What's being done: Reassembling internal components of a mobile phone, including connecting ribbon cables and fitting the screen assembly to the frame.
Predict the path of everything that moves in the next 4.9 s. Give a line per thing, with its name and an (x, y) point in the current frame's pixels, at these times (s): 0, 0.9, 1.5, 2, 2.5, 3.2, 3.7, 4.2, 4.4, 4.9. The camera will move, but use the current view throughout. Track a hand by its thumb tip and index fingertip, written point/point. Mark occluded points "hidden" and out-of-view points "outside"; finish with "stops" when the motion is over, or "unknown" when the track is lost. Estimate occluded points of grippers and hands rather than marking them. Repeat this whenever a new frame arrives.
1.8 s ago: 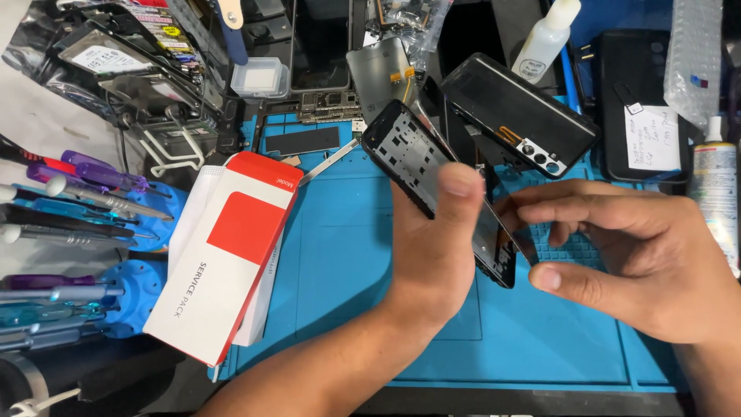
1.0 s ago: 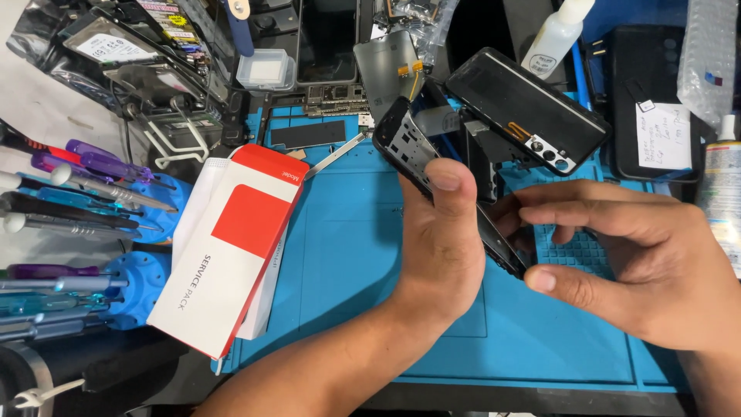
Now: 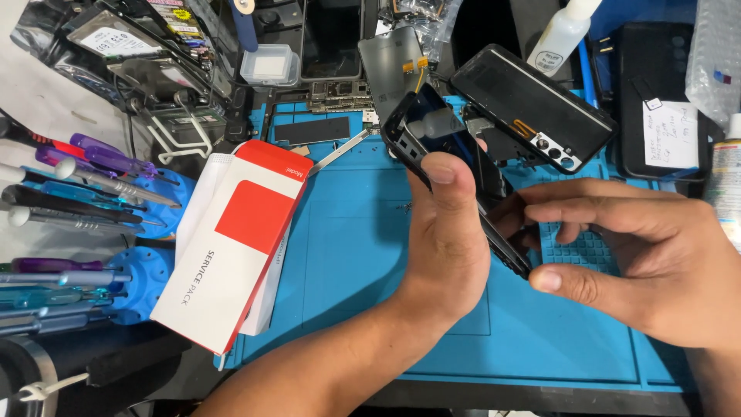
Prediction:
left hand: (436, 170)/(480, 133) (477, 184)/(456, 116) (467, 185)/(446, 113) (460, 193)/(440, 114) (462, 201)/(443, 114) (465, 185)/(444, 112) (449, 175)/(438, 115) (441, 150)/(424, 104) (438, 149)/(437, 109) (440, 147)/(445, 121)
right hand: (536, 283)/(532, 213) (540, 284)/(542, 204) (539, 283)/(545, 202) (538, 283)/(547, 202) (539, 282)/(550, 201) (534, 283)/(548, 201) (537, 280)/(548, 208) (541, 268)/(537, 210) (542, 267)/(539, 221) (536, 272)/(539, 234)

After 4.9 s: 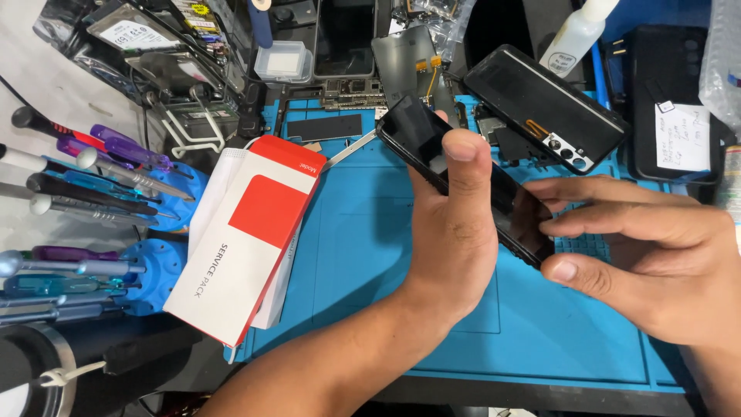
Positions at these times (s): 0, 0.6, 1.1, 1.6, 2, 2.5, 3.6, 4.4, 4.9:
black smartphone with screen and exposed internals: (469, 182) (476, 183) (501, 190) (514, 201) (516, 202) (521, 208) (517, 208) (518, 213) (518, 199)
left hand: (463, 142)/(461, 118) (457, 147)/(463, 119) (391, 128)/(514, 113) (403, 130)/(535, 127) (405, 130)/(543, 125) (413, 141)/(554, 125) (400, 195)/(564, 109) (440, 234)/(535, 117) (382, 182)/(560, 99)
right hand: (550, 270)/(553, 232) (549, 288)/(563, 233) (579, 294)/(609, 244) (582, 293)/(607, 252) (591, 309)/(610, 262) (594, 330)/(579, 295) (597, 341)/(581, 321) (569, 318)/(554, 344) (665, 324)/(623, 297)

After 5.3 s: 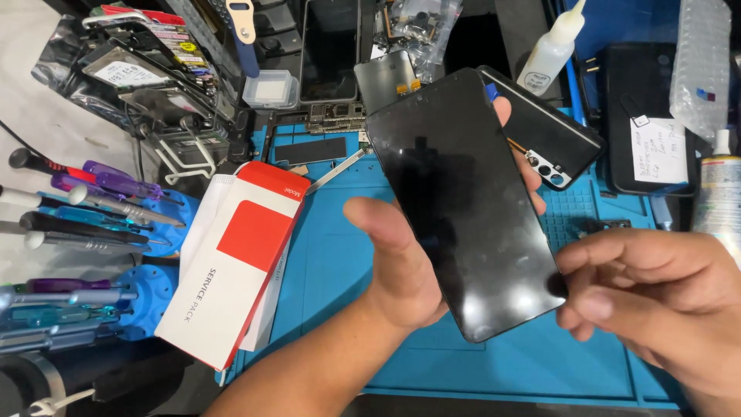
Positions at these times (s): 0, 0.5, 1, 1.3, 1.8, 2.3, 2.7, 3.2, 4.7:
black smartphone with screen and exposed internals: (468, 203) (476, 184) (491, 175) (501, 178) (513, 182) (539, 221) (566, 245) (578, 262) (601, 285)
left hand: (352, 223)/(505, 111) (427, 190)/(521, 153) (504, 189)/(542, 165) (515, 202)/(547, 171) (520, 209)/(552, 184) (529, 217)/(532, 234) (561, 245)/(550, 263) (577, 267)/(574, 270) (591, 288)/(573, 297)
right hand: (581, 297)/(559, 262) (560, 267)/(559, 247) (548, 265)/(567, 245) (552, 256)/(579, 263) (549, 250)/(578, 269) (595, 243)/(606, 229) (611, 227)/(626, 216) (649, 223)/(654, 202) (626, 263)/(652, 173)

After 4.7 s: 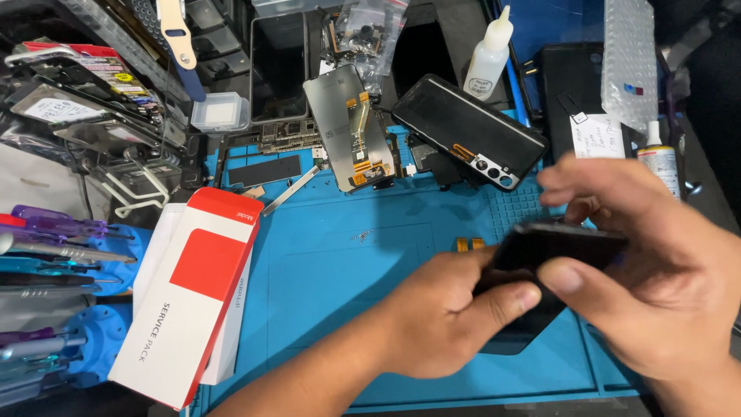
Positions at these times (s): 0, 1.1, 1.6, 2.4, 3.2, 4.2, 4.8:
black smartphone with screen and exposed internals: (538, 284) (456, 207) (468, 207) (451, 192) (447, 200) (560, 133) (456, 154)
left hand: (527, 288)/(518, 297) (469, 222)/(438, 244) (448, 262)/(470, 241) (441, 238)/(455, 227) (450, 235)/(464, 229) (403, 190)/(420, 160) (436, 205)/(460, 197)
right hand: (558, 261)/(574, 171) (512, 249)/(524, 256) (530, 235)/(540, 228) (486, 268)/(517, 196) (482, 268)/(479, 242) (608, 166)/(627, 137) (561, 231)/(531, 175)

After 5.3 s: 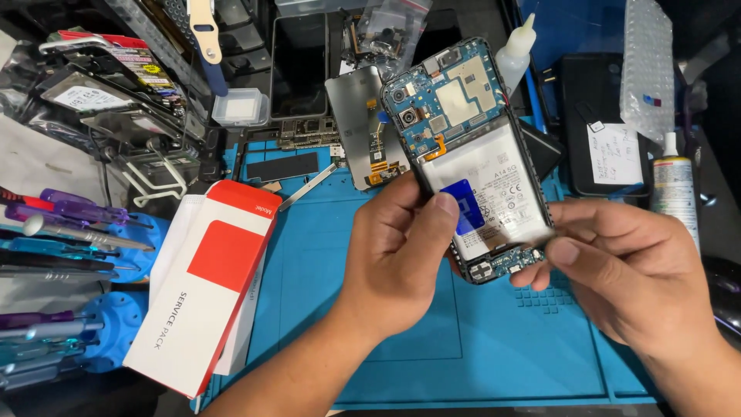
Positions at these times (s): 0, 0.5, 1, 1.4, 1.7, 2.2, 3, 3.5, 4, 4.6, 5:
black smartphone with screen and exposed internals: (469, 162) (460, 156) (457, 158) (455, 156) (459, 158) (442, 150) (449, 154) (498, 249) (504, 310) (502, 333) (495, 338)
left hand: (448, 199)/(474, 175) (451, 199)/(467, 183) (476, 217)/(470, 180) (468, 212)/(464, 182) (468, 214)/(466, 180) (457, 207)/(448, 174) (465, 209)/(462, 181) (472, 259)/(489, 259) (473, 292)/(488, 298) (445, 292)/(476, 270) (412, 329)/(441, 291)
right hand: (556, 250)/(536, 215) (523, 265)/(549, 194) (533, 248)/(564, 205) (534, 255)/(552, 204) (527, 270)/(547, 200) (516, 247)/(529, 232) (546, 240)/(551, 227) (594, 235)/(604, 149) (515, 343)/(495, 250) (509, 381)/(506, 283) (516, 388)/(500, 291)

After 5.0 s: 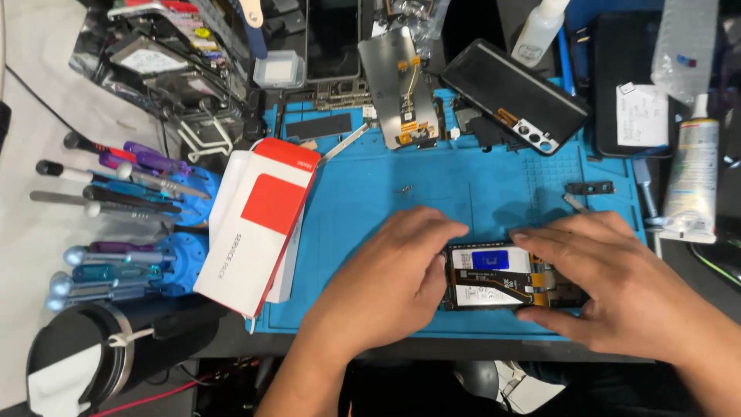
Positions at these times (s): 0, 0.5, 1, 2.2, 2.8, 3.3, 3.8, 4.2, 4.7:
black smartphone with screen and exposed internals: (509, 276) (507, 277) (502, 276) (488, 272) stops
left hand: (438, 264)/(464, 234) (441, 295)/(438, 278) (443, 295)/(436, 301) (430, 317)/(444, 295) (430, 315)/(443, 291) (431, 315)/(443, 295) (434, 317)/(444, 293) (434, 318)/(446, 292) (439, 308)/(436, 321)
right hand: (525, 320)/(516, 237) (527, 331)/(515, 237) (459, 287)/(456, 286) (443, 283)/(448, 292) (445, 278)/(429, 287) (448, 287)/(437, 303) (462, 274)/(463, 295) (444, 288)/(466, 294) (440, 293)/(464, 289)

